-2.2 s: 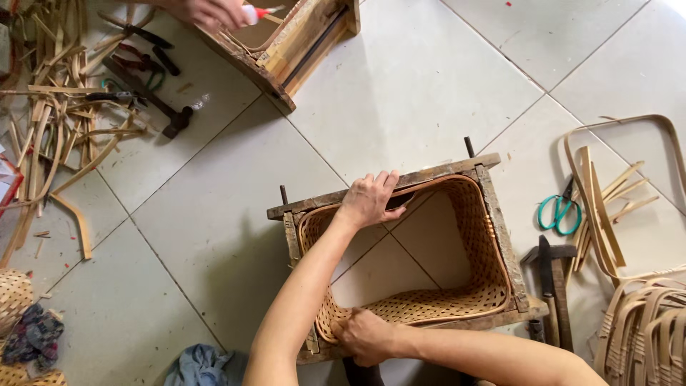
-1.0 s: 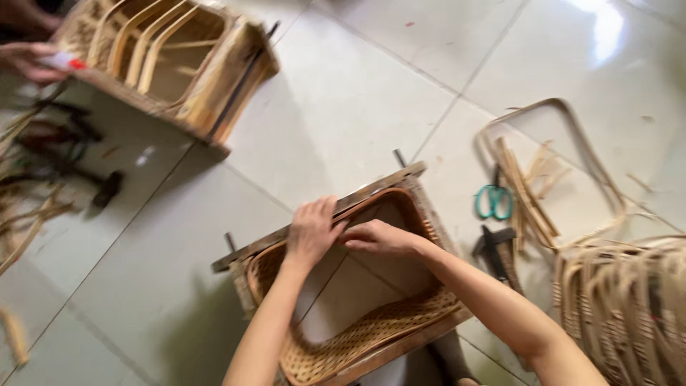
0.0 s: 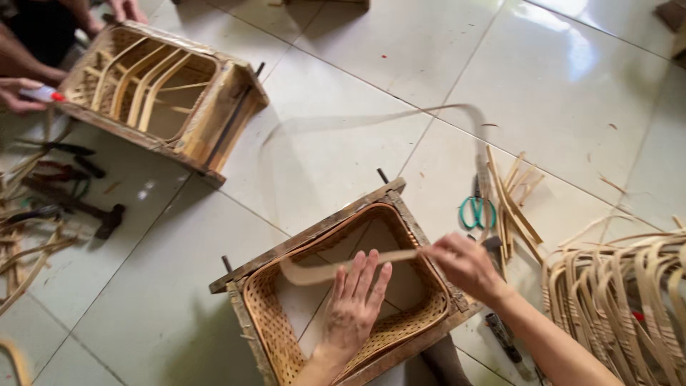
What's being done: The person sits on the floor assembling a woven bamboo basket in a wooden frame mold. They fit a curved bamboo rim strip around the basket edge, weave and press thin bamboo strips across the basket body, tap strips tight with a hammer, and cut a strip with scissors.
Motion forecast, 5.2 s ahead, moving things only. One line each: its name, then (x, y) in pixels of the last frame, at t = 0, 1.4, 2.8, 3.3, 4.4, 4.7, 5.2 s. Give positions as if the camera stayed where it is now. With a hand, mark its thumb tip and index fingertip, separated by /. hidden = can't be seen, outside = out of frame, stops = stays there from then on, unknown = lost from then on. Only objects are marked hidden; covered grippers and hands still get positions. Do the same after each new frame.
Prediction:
rectangular bamboo rim hoop: (375, 193) (349, 272) (353, 278) (350, 280) (348, 284) (348, 283) (348, 277)
left hand: (365, 295)/(385, 271) (372, 330)/(374, 323) (312, 254)/(316, 263) (324, 341)/(320, 342) (367, 321)/(370, 313) (364, 315)/(364, 310) (360, 339)/(378, 329)
right hand: (430, 254)/(422, 248) (369, 201)/(376, 193) (402, 253)/(398, 238) (384, 319)/(384, 319) (428, 299)/(435, 295) (427, 302)/(438, 300) (421, 295)/(428, 293)

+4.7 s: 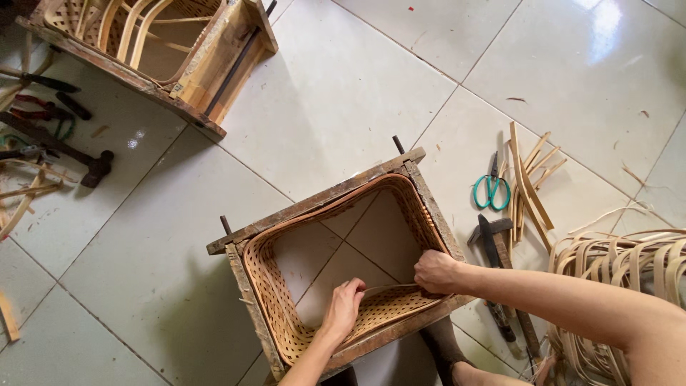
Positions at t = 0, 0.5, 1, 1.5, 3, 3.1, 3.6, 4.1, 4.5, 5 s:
rectangular bamboo rim hoop: hidden hidden hidden hidden outside outside (444, 197) (367, 234) (357, 233) (357, 235)
left hand: (362, 292)/(362, 287) (356, 315)/(375, 306) (308, 211)/(311, 191) (357, 340)/(352, 327) (389, 339)/(391, 310) (392, 337)/(393, 309) (334, 322)/(324, 302) (314, 337)/(311, 327) (330, 352)/(313, 334) (327, 360)/(312, 333)
right hand: (426, 282)/(437, 280) (420, 275)/(428, 274) (346, 196)/(334, 180) (375, 326)/(373, 318) outside outside (406, 308)/(379, 297) (347, 330)/(325, 323) (379, 314)/(355, 309) (368, 317)/(353, 313)

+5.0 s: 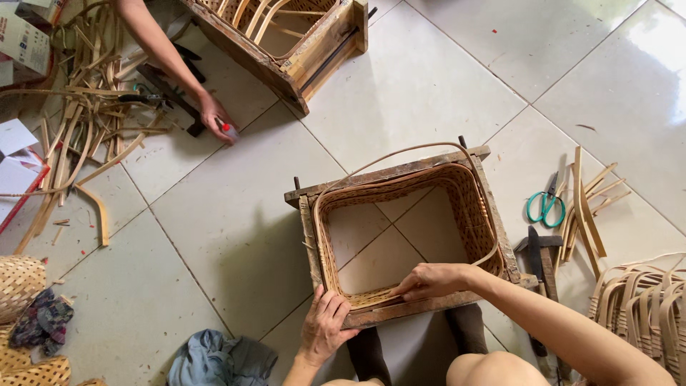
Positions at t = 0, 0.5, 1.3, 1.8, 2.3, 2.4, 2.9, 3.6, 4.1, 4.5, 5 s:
rectangular bamboo rim hoop: (407, 225) (405, 226) (407, 235) (399, 235) (402, 236) (401, 236) (400, 240) (407, 236) (406, 236) (403, 241) (356, 212)
left hand: (357, 334)/(350, 304) (357, 335)/(350, 304) (363, 337)/(348, 312) (359, 341)/(346, 316) (360, 341)/(348, 314) (360, 341)/(348, 315) (362, 330)/(346, 308) (368, 318)/(352, 301) (367, 324)/(349, 305) (354, 321)/(338, 310) (333, 268)/(312, 241)
right hand: (405, 300)/(391, 295) (405, 300)/(390, 295) (445, 187)/(453, 175) (471, 177)/(474, 181) (479, 246)/(480, 212) (499, 297)/(476, 241) (501, 300)/(491, 278) (496, 286)/(492, 270) (441, 219)/(438, 201) (413, 158)/(413, 155) (426, 233)/(416, 219)

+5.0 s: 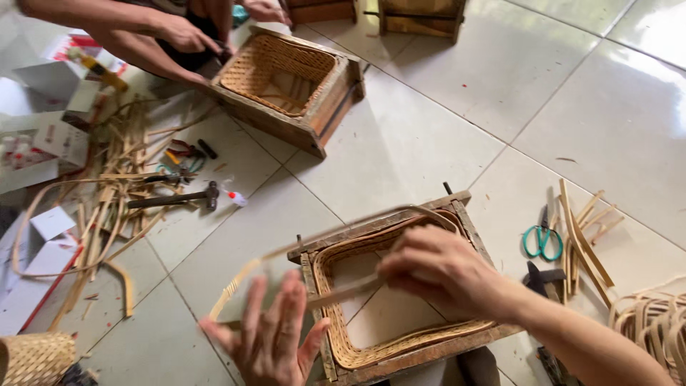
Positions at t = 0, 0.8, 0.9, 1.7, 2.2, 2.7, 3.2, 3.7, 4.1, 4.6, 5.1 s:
rectangular bamboo rim hoop: (332, 266) (299, 244) (302, 242) (391, 237) (413, 270) (421, 273) (406, 266) (402, 273) (404, 278) (399, 286) (397, 287)
left hand: (321, 321)/(297, 296) (334, 336)/(334, 320) (335, 334)/(334, 319) (353, 331)/(350, 321) (363, 356)/(363, 347) (366, 355)/(365, 349) (365, 368)/(356, 355) (376, 385)/(355, 360) outside/(355, 364) outside/(356, 367) outside/(353, 370)
right hand: (397, 280)/(386, 268) (402, 316)/(391, 306) (400, 314)/(392, 304) (431, 325)/(410, 308) (454, 355)/(433, 339) (465, 360)/(441, 340) (434, 349)/(423, 334) (428, 347)/(419, 340) (474, 279)/(483, 244) (494, 306)/(488, 267) (491, 307)/(483, 268)

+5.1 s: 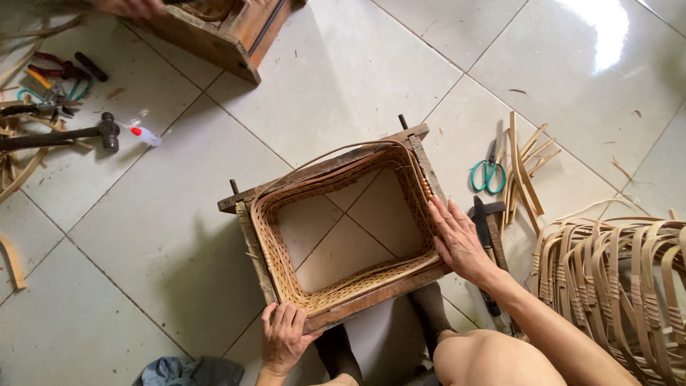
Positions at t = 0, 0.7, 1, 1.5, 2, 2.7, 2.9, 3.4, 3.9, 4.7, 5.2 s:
left hand: (323, 330)/(303, 312) (324, 330)/(302, 316) (323, 330)/(302, 315) (325, 326)/(304, 310) (327, 326)/(306, 310) (327, 330)/(306, 312) (326, 330)/(306, 311) (330, 318)/(308, 299) (329, 311)/(308, 296) (329, 316)/(309, 302) (327, 325)/(308, 301)
right hand: (436, 240)/(432, 204) (435, 237)/(431, 198) (438, 243)/(435, 205) (440, 243)/(444, 207) (414, 158)/(424, 158) (432, 192)/(442, 188) (441, 239)/(436, 224) (450, 270)/(436, 248) (447, 252)/(446, 247) (469, 294)/(449, 279) (271, 246)/(276, 233)

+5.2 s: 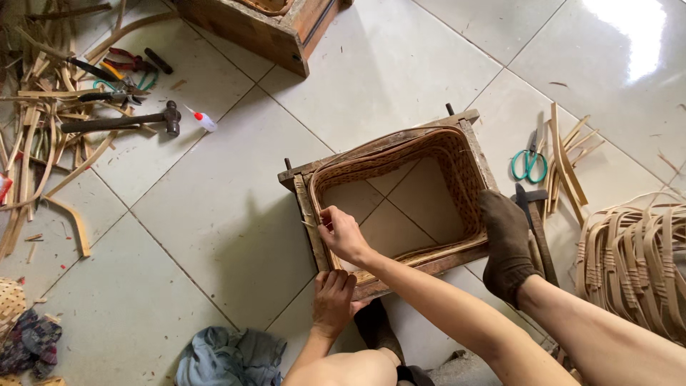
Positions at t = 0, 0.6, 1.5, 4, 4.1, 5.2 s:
rectangular bamboo rim hoop: hidden hidden hidden outside outside (385, 164)
left hand: (370, 303)/(353, 278) (371, 301)/(353, 282) (311, 215)/(304, 213) unknown
right hand: (319, 225)/(323, 213) (319, 230)/(322, 215) (381, 168)/(375, 163) outside outside (529, 187)/(494, 170)

